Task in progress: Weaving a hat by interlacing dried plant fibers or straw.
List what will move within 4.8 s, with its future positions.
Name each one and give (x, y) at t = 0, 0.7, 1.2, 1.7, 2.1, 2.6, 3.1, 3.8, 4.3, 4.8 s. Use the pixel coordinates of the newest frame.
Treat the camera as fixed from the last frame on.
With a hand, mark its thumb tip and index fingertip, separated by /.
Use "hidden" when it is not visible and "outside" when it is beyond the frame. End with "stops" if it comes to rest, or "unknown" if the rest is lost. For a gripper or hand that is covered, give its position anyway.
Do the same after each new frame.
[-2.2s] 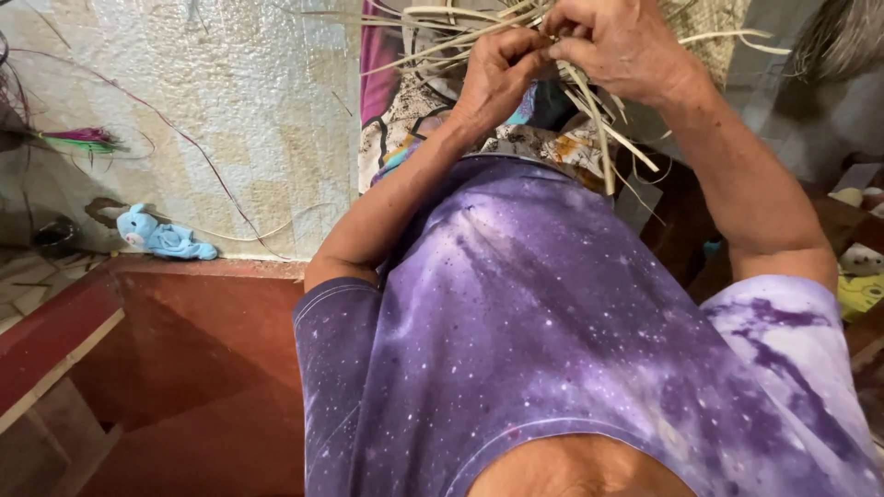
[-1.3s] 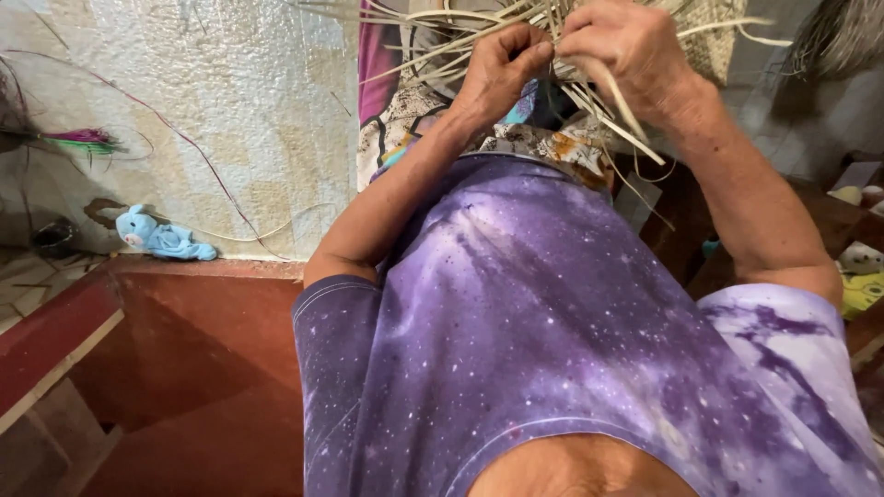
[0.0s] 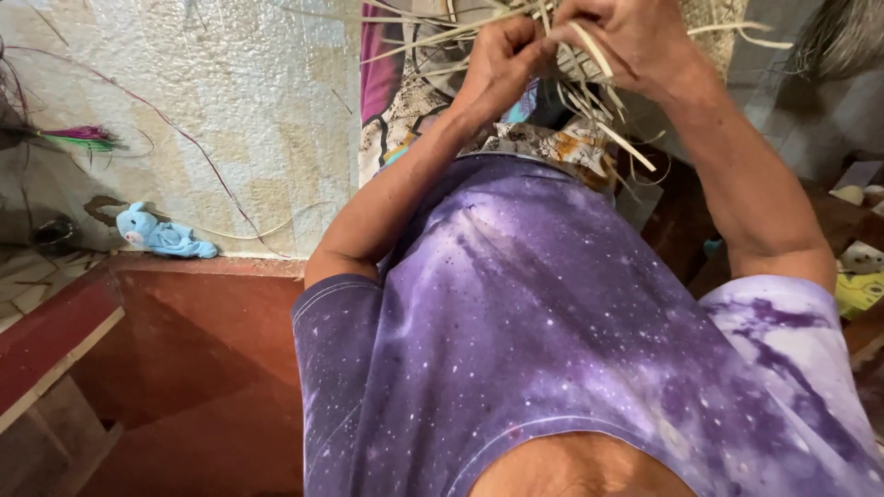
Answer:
partly woven straw hat: (587, 39) (585, 40) (582, 39) (589, 41) (590, 40) (594, 32) (598, 25) (594, 28) (597, 33) (590, 34)
left hand: (553, 43)/(535, 59) (555, 43)/(525, 64) (557, 47)/(530, 62) (557, 52)/(535, 65) (564, 46)/(563, 52) (559, 45)/(532, 69) (558, 44)/(545, 51) (556, 38)/(539, 45) (555, 34)/(536, 50) (553, 52)/(541, 62)
right hand: (548, 30)/(558, 42) (578, 50)/(566, 37) (575, 2)/(560, 24) (571, 21)/(566, 20) (555, 42)/(557, 42) (570, 82)/(581, 81) (597, 61)/(575, 61) (573, 44)/(562, 30) (554, 58)/(560, 28) (577, 66)/(587, 35)

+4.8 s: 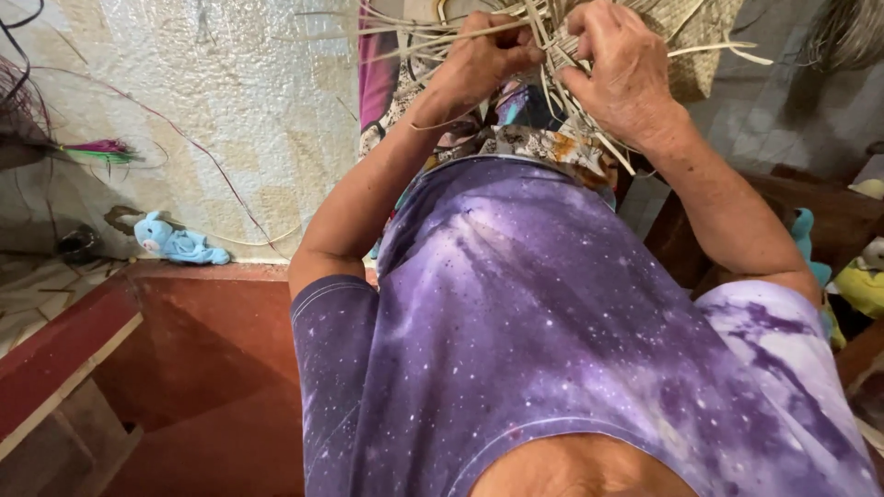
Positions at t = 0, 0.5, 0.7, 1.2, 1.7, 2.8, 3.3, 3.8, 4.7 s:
left hand: (544, 54)/(532, 64) (529, 71)/(520, 72) (524, 70)/(535, 65) (526, 60)/(526, 70) (526, 60)/(521, 72) (539, 48)/(522, 72) (539, 54)/(535, 65) (532, 64)/(531, 72) (536, 50)/(535, 62)
right hand: (570, 67)/(578, 36) (574, 63)/(574, 34) (567, 59)/(573, 29) (551, 76)/(565, 22) (547, 61)/(572, 20) outside/(555, 32) (563, 15)/(584, 40) (571, 32)/(579, 0) (537, 45)/(548, 54)

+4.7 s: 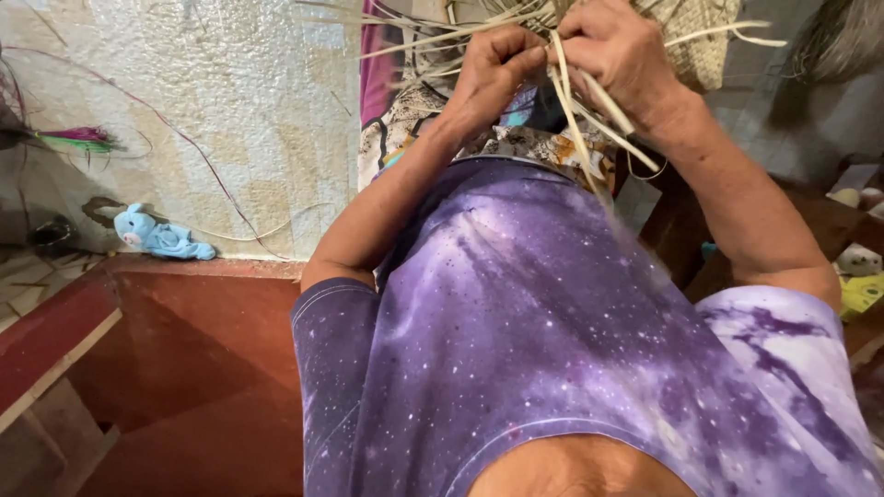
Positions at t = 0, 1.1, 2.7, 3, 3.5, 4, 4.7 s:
left hand: (545, 53)/(544, 65) (537, 48)/(531, 64) (534, 44)/(529, 50) (536, 46)/(527, 55) (534, 39)/(525, 51) (534, 35)/(516, 60) (536, 44)/(527, 38)
right hand: (547, 48)/(557, 57) (563, 16)/(554, 28) (551, 10)/(559, 15) (554, 21)/(532, 20) (526, 12)/(528, 11) (550, 52)/(549, 62) (538, 62)/(568, 53)

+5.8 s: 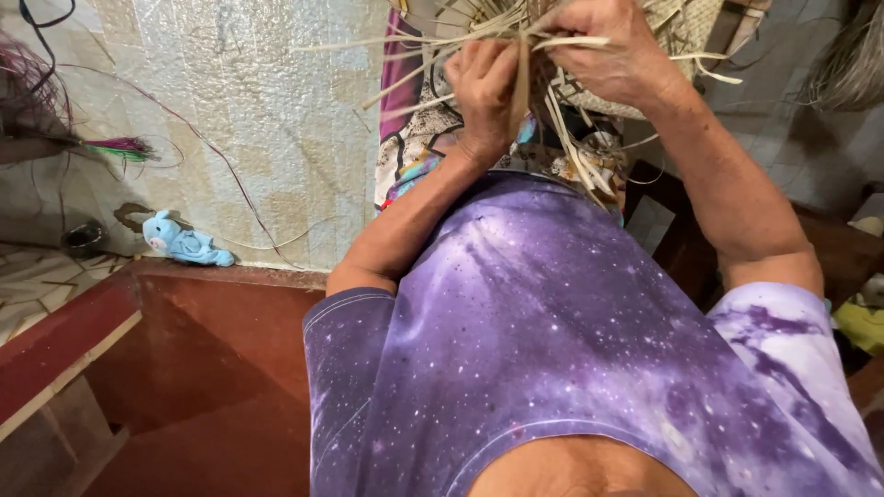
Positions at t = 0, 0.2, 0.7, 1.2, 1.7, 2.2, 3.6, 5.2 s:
partly woven straw hat: (577, 41) (586, 45) (597, 45) (625, 33) outside outside (620, 24) (618, 54)
left hand: (526, 55)/(531, 44) (532, 66)/(528, 53) (540, 54)/(528, 71) (570, 65)/(558, 76) (763, 8)/(738, 25) (621, 11)/(610, 30) (435, 75)/(439, 83) (551, 64)/(572, 67)
right hand: (535, 44)/(530, 41) (541, 60)/(542, 53) (542, 56)/(546, 67) (553, 90)/(591, 50) (720, 53)/outside (622, 67)/outside (581, 42)/outside (641, 37)/(647, 24)

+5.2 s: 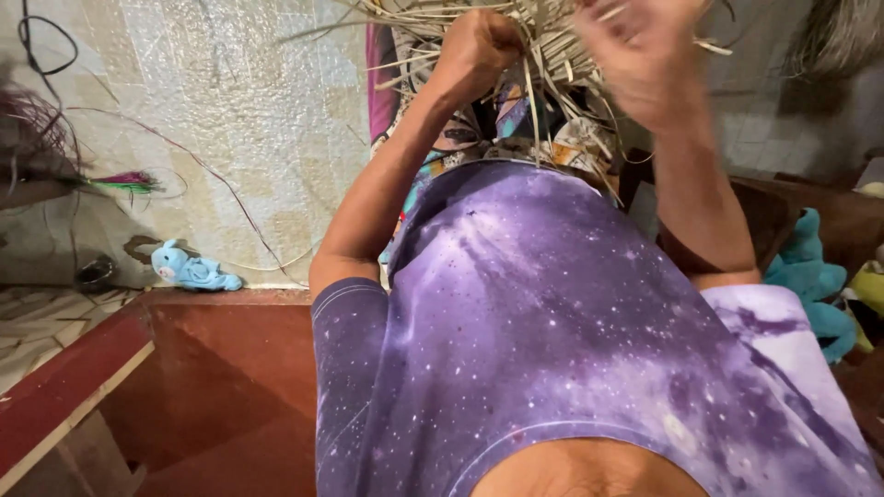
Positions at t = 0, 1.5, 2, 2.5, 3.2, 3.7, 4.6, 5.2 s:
left hand: (510, 55)/(530, 55) (529, 52)/(515, 63) (527, 50)/(521, 57) (527, 53)/(520, 60) (524, 30)/(512, 67) (532, 44)/(523, 62) (528, 52)/(525, 64) (533, 46)/(526, 62)

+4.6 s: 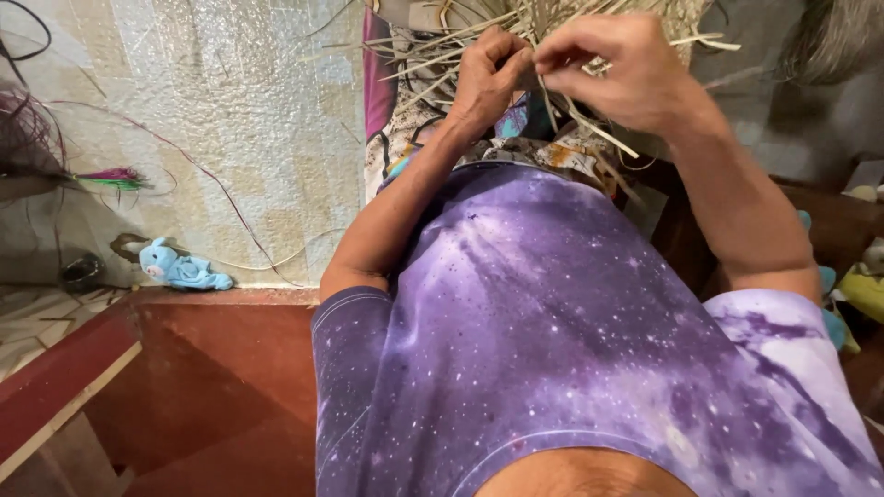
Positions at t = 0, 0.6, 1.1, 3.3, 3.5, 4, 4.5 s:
partly woven straw hat: (577, 34) (570, 38) (575, 35) (567, 45) (563, 43) (574, 20) (587, 2)
left hand: (530, 52)/(527, 63) (535, 46)/(528, 61) (537, 45)/(519, 66) (535, 48)/(526, 61) (536, 41)/(520, 60) (525, 44)/(500, 65) (546, 10)/(529, 25)
right hand: (548, 76)/(543, 54) (536, 42)/(535, 50) (524, 10)/(569, 26) unknown

